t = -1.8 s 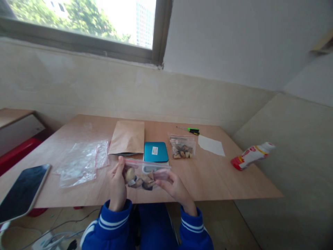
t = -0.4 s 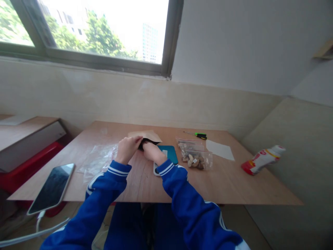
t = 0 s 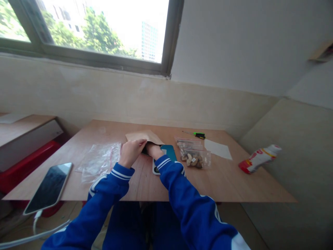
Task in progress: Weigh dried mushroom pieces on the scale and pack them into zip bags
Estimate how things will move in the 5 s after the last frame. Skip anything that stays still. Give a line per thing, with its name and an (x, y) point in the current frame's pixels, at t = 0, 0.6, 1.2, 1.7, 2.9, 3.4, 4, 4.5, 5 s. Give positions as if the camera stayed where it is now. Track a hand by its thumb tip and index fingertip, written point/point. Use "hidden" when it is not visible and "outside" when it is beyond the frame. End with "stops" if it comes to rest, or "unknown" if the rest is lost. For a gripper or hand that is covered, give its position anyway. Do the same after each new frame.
pale round dried mushroom piece: hidden hidden hidden hidden hidden hidden (142, 150) (169, 139) (159, 146)
left hand: (145, 142)/(146, 141) (142, 137)/(141, 136) (142, 135)/(141, 135) (143, 141)/(144, 141) (137, 138)/(137, 137) (141, 138)/(141, 137) (140, 139)/(140, 139) (138, 137)/(137, 136) (133, 137)/(133, 136)

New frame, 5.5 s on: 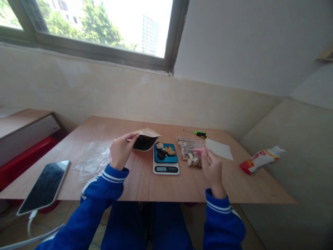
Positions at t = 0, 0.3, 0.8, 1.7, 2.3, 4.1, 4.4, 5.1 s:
left hand: (137, 135)/(136, 135) (136, 137)/(135, 136) (137, 137)/(136, 136) (134, 152)/(135, 151) (133, 152)/(134, 144) (138, 143)/(139, 140) (139, 143)/(141, 140) (132, 142)/(131, 138)
right hand: (202, 149)/(194, 151) (210, 175)/(202, 176) (206, 173)/(198, 175) (193, 162)/(185, 161) (192, 165)/(185, 164) (144, 151)/(141, 156) unknown

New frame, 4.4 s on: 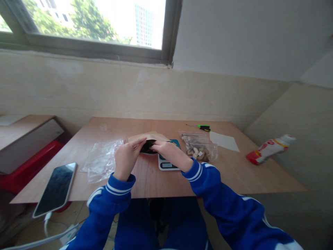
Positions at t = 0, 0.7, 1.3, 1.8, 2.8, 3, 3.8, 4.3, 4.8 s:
clear zip bag with pink seal: hidden hidden hidden (108, 161) (168, 163) (164, 160) (157, 149) (154, 152) (156, 152)
left hand: (143, 142)/(144, 138) (135, 141)/(135, 137) (126, 158)/(129, 151) (115, 163)/(116, 157) (163, 167)/(165, 157) (152, 161)/(153, 153) (150, 154)/(148, 146) (150, 155)/(149, 148) (151, 156)/(150, 149)

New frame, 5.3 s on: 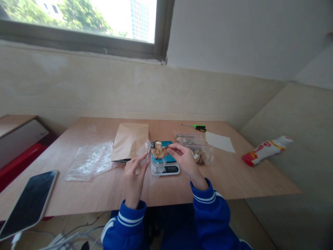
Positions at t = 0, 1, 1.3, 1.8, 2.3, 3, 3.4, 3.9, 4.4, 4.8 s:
clear zip bag with pink seal: (155, 162) (150, 164) (149, 165) (149, 165) (152, 167) (153, 167) (158, 167) (172, 171) (169, 178) (172, 177)
tan dried mushroom pieces: (159, 152) (149, 173) (148, 174) (149, 176) (151, 176) (149, 181) (155, 181) (176, 187) (182, 190) (187, 186)
dark dried mushroom cap: (160, 154) (160, 154) (160, 153) (164, 152) (161, 158) (159, 163) (162, 163) (176, 163) (164, 173) (161, 172)
pale round dried mushroom piece: (158, 144) (158, 144) (157, 145) (159, 146) (153, 153) (146, 161) (149, 161) (154, 168) (160, 175) (165, 183)
left hand: (148, 162)/(147, 155) (144, 163)/(142, 157) (142, 164)/(141, 157) (143, 165)/(142, 158) (145, 165)/(143, 159) (142, 168)/(139, 161) (145, 170)/(141, 162) (149, 185)/(150, 160) (154, 172)/(156, 165) (149, 161)/(151, 162)
right hand: (167, 149)/(166, 149) (163, 146)/(156, 142) (157, 155)/(155, 143) (162, 152)/(158, 148) (162, 155)/(159, 149) (166, 153)/(161, 147) (159, 175)/(164, 155) (178, 172)/(180, 155) (183, 178)/(175, 169) (194, 163)/(187, 165)

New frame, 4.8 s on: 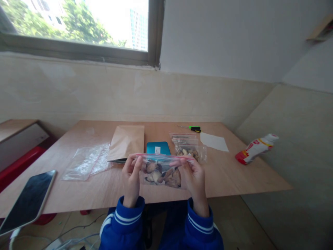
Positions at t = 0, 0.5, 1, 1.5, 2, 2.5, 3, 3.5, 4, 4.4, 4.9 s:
clear zip bag with pink seal: (162, 172) (161, 171) (159, 171) (160, 170) (159, 172) (159, 174) (157, 173) (157, 173) (156, 172) (157, 172) (161, 179)
tan dried mushroom pieces: (173, 178) (170, 176) (167, 174) (168, 175) (167, 175) hidden hidden hidden hidden (166, 175) (171, 182)
dark dried mushroom cap: (152, 167) (151, 169) (149, 169) (151, 169) (150, 171) hidden hidden hidden hidden hidden (151, 177)
pale round dried mushroom piece: (155, 177) (155, 176) (154, 175) (155, 174) (154, 175) hidden hidden hidden hidden hidden (157, 184)
left hand: (140, 158)/(143, 159) (140, 160)/(143, 161) (139, 161)/(141, 163) (144, 163)/(146, 161) (147, 164)/(146, 163) (149, 169)/(149, 167) (152, 168)/(152, 168) (154, 170)/(155, 170) (154, 168)/(154, 170) (148, 165)/(152, 170) (143, 164)/(150, 169)
right hand: (181, 159)/(176, 161) (185, 157)/(174, 161) (181, 158)/(172, 163) (171, 161)/(168, 165) (170, 162)/(168, 164) (164, 168)/(164, 165) (163, 167)/(162, 168) (161, 169)/(162, 171) (157, 168)/(158, 169) (167, 165)/(161, 168) (182, 162)/(165, 170)

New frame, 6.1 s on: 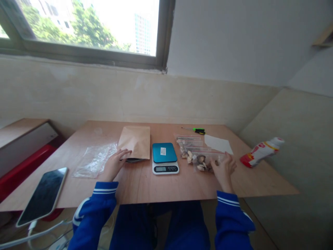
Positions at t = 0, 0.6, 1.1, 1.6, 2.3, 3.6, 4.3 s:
brown kraft paper pouch: (135, 143) (142, 139) (141, 144) (142, 144) (146, 145) (141, 144) (142, 142)
small dark dried mushroom piece: hidden hidden hidden hidden (172, 141) hidden (164, 153)
left hand: (127, 158)/(132, 152) (133, 137)/(133, 135) (139, 147)/(141, 142) (140, 145)/(140, 142) (137, 142)/(136, 139) (141, 147)/(141, 143) (136, 140)/(134, 138)
right hand: (212, 157)/(225, 152) (138, 145)/(130, 147) unknown

